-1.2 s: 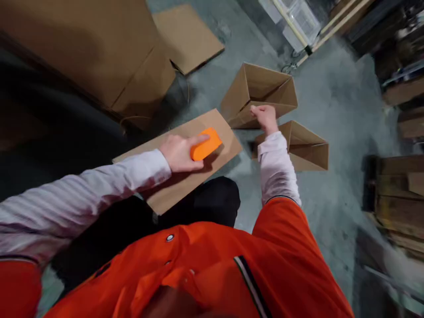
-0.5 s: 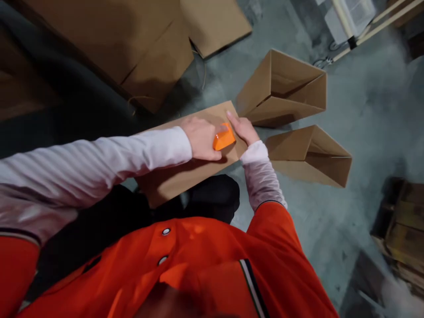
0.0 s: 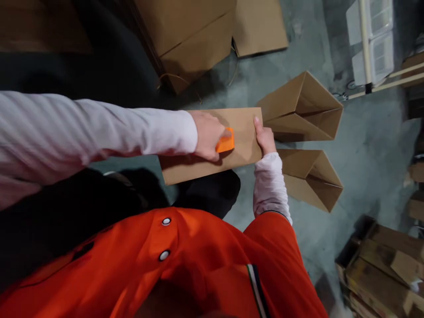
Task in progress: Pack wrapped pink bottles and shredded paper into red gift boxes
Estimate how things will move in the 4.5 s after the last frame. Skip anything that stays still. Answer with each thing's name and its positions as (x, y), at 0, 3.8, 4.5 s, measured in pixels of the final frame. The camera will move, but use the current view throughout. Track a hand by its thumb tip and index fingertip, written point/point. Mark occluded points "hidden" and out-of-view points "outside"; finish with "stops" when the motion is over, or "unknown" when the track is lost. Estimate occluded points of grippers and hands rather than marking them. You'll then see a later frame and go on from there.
orange tape dispenser: (225, 140) (148, 82) (168, 64)
brown cardboard box: (211, 146) (291, 180) (291, 180)
left hand: (216, 158)/(225, 134) (169, 116)/(165, 94) (192, 96)/(181, 97)

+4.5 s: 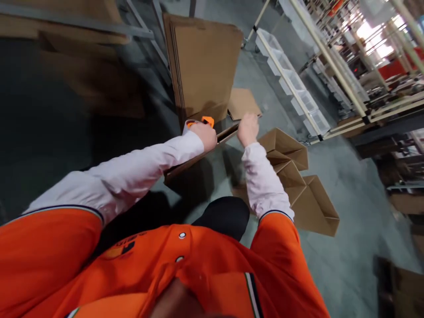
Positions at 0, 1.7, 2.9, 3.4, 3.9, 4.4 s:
orange tape dispenser: (204, 124) (200, 114) (178, 142) (204, 142) (204, 155) (217, 152)
brown cardboard box: (215, 143) (206, 163) (211, 160) (215, 161) (204, 160) (199, 163)
left hand: (215, 137)/(206, 139) (213, 131)/(204, 131) (181, 170)/(175, 161) (196, 160)/(197, 133) (197, 169)/(200, 150) (210, 166)/(214, 147)
right hand: (237, 127)/(236, 120) (223, 162)/(217, 162) (198, 162)/(201, 144) (205, 162)/(199, 154) (217, 139)/(217, 151) (231, 137)/(236, 145)

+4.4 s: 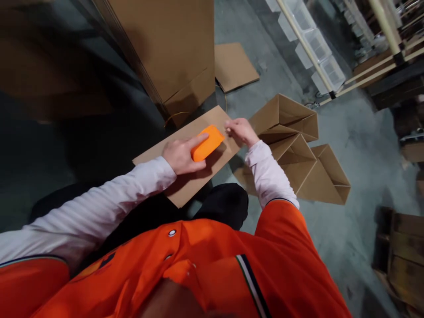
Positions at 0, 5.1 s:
orange tape dispenser: (207, 143) (192, 176)
brown cardboard box: (189, 159) (231, 122)
brown cardboard box: (285, 118) (300, 121)
left hand: (201, 162)/(203, 136) (190, 186)/(189, 166)
right hand: (221, 120)/(229, 129) (303, 110)/(296, 117)

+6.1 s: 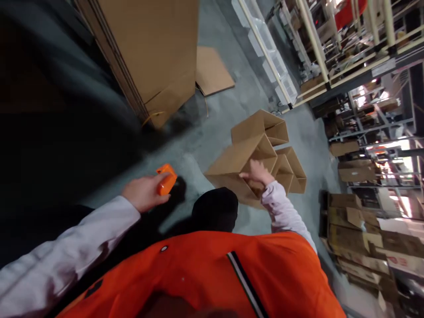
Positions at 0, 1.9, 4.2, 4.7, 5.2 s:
orange tape dispenser: (166, 179) (173, 149) (119, 132) (117, 153) (184, 158)
brown cardboard box: (242, 164) (264, 171) stops
left hand: (167, 193)/(168, 175) (207, 159)/(188, 161) (149, 157)/(149, 143) (133, 186)/(131, 172) (178, 180)/(172, 149)
right hand: (238, 172)/(245, 160) (197, 103)/(204, 98) (161, 176)/(156, 151) (164, 173)/(156, 153) unknown

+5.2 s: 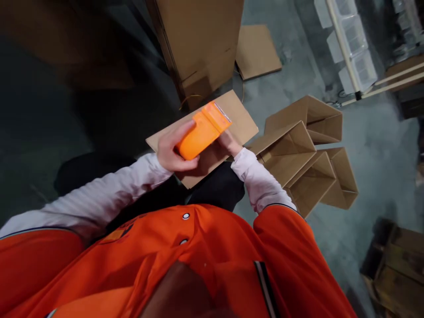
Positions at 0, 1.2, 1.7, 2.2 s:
orange tape dispenser: (203, 131) (234, 121) (237, 120) (147, 190)
left hand: (195, 151)/(192, 119) (232, 136)/(232, 114) (235, 132)/(233, 113) (141, 209)/(147, 176)

